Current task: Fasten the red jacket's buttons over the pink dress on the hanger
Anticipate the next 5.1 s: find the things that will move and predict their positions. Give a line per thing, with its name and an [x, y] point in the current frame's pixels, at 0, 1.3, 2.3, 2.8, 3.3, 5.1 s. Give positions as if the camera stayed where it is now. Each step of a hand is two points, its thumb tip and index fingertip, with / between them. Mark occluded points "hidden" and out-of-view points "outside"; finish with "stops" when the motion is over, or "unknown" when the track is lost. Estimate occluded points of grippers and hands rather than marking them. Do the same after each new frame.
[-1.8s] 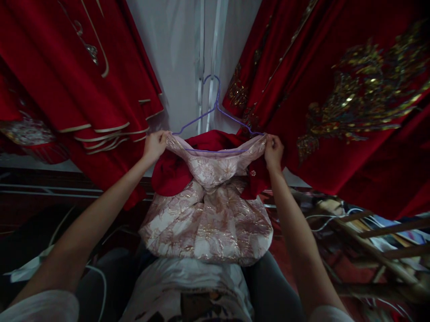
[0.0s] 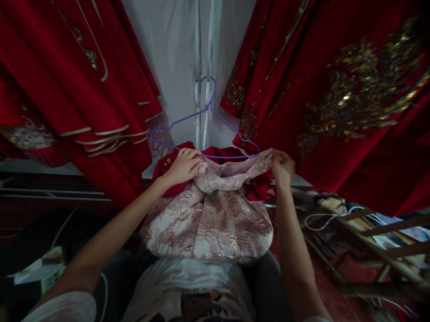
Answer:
small red jacket: [168, 166] [168, 166] [168, 166] [168, 166] [168, 180] [191, 147]
left hand: [203, 165]/[203, 165] [157, 144]/[158, 145] [151, 144]/[155, 145] [172, 131]/[176, 133] [173, 159]/[168, 150] [188, 134]/[188, 138]
right hand: [275, 151]/[272, 153] [245, 128]/[244, 130] [245, 128]/[244, 130] [245, 129]/[244, 130] [245, 129]/[243, 130] [223, 126]/[224, 128]

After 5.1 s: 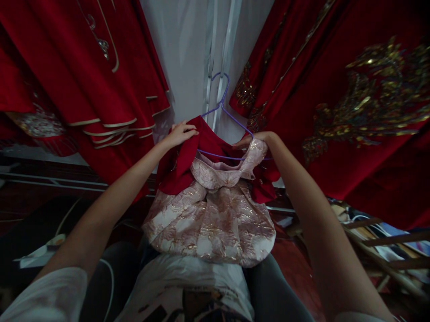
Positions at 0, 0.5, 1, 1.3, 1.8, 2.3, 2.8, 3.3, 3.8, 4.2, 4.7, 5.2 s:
small red jacket: [202, 145] [214, 140] [217, 138] [220, 140] [219, 145] [221, 148] stops
left hand: [197, 132]/[196, 135] [196, 133]/[196, 134] [197, 137]/[198, 137] [198, 138]/[198, 138] [198, 137]/[198, 135] [226, 147]/[223, 145] [218, 156]/[214, 147] [216, 160]/[218, 155] [221, 158]/[222, 157] [221, 159]/[222, 159] [221, 160]/[221, 161] [225, 159]/[222, 161]
right hand: [233, 125]/[234, 127] [245, 131]/[246, 125] [286, 132]/[285, 126] [257, 147]/[266, 148] [219, 152]/[227, 153] [226, 158]/[228, 156] [225, 157]/[229, 150] [225, 155]/[227, 150] [226, 155]/[224, 149] [227, 158]/[225, 149] [225, 158]/[224, 150] [231, 151]/[228, 143]

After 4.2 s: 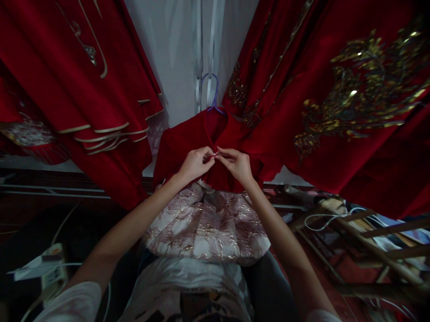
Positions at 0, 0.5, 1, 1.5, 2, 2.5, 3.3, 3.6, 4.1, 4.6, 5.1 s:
left hand: [213, 160]/[214, 159] [213, 161]/[213, 162] [217, 159]/[214, 161] [214, 160]/[209, 153] [214, 157]/[213, 152] [213, 157]/[213, 151] [212, 157]/[212, 150] [212, 159]/[214, 155] [201, 167]/[208, 168] [201, 174]/[200, 173] [192, 167]/[188, 162]
right hand: [218, 158]/[217, 149] [217, 158]/[215, 151] [222, 150]/[219, 143] [217, 154]/[217, 151] [218, 153]/[217, 151] [214, 154]/[219, 149] [211, 174]/[219, 154] [230, 162]/[233, 158] [212, 183]/[207, 174] [202, 181]/[206, 175] [202, 172]/[202, 169]

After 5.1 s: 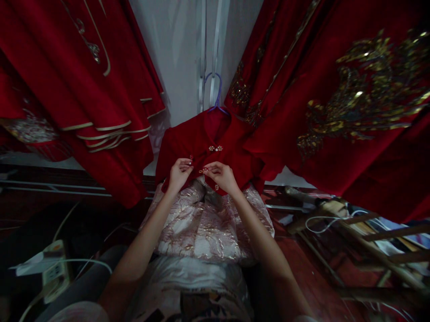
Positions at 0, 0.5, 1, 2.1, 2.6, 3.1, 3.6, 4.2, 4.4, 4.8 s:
left hand: [193, 167]/[190, 162] [196, 166]/[194, 162] [194, 165]/[194, 163] [194, 166]/[194, 163] [181, 173]/[183, 173] [185, 181]/[185, 177] [186, 186]/[184, 178] [189, 190]/[190, 185] stops
right hand: [204, 172]/[204, 168] [199, 163]/[197, 161] [199, 162]/[197, 160] [199, 161]/[198, 160] [210, 179]/[212, 173] [209, 187]/[210, 183] [203, 191]/[209, 186] [194, 186]/[198, 184] stops

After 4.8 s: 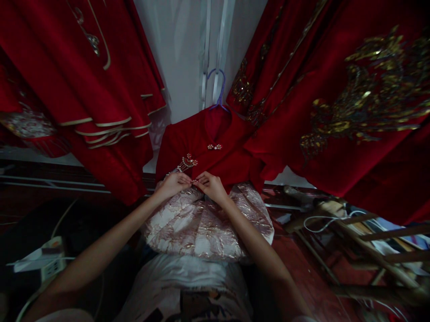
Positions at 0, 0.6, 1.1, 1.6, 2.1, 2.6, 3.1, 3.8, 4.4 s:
left hand: [191, 186]/[190, 182] [192, 186]/[190, 184] [192, 186]/[191, 184] [187, 181]/[189, 173] [194, 185]/[191, 183] [193, 184]/[192, 183] [196, 185]/[192, 183] [196, 159]/[196, 161] [208, 155]/[209, 157]
right hand: [194, 183]/[196, 181] [195, 183]/[195, 181] [195, 183]/[195, 182] [200, 183]/[202, 179] [196, 184]/[198, 182] [195, 184]/[197, 183] [196, 184]/[198, 183] [211, 190]/[210, 186] [214, 199]/[213, 194]

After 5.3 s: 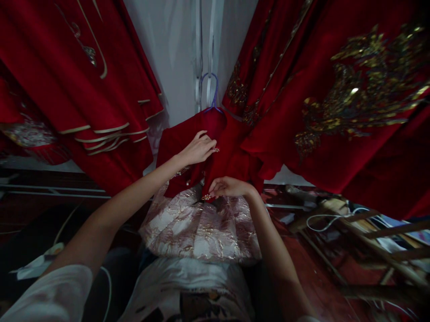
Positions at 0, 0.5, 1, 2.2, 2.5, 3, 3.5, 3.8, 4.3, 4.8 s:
pink brocade dress: [204, 226] [204, 226] [204, 226] [198, 212] [200, 212] [204, 218] [205, 217] [205, 216] [202, 215] [200, 212]
small red jacket: [211, 159] [207, 157] [203, 134] [161, 177] stops
purple hanger: [214, 102] [214, 102] [214, 102] [214, 102] [214, 102] [214, 102] [214, 102] [214, 102] [206, 113] [204, 112]
left hand: [215, 151]/[215, 151] [206, 154]/[202, 157] [179, 140]/[178, 139] [172, 131]/[174, 132] [159, 141]/[162, 142] [201, 155]/[203, 158] [202, 163]/[203, 166] [204, 164]/[206, 166] [196, 151]/[199, 153] [151, 143]/[154, 143]
right hand: [211, 197]/[210, 194] [205, 142]/[217, 134] [237, 133]/[251, 134] [260, 130]/[258, 129] [267, 141]/[266, 142] [243, 169]/[241, 171] [276, 153]/[274, 154] [271, 141]/[269, 142] [243, 129]/[243, 130] [247, 127]/[247, 127]

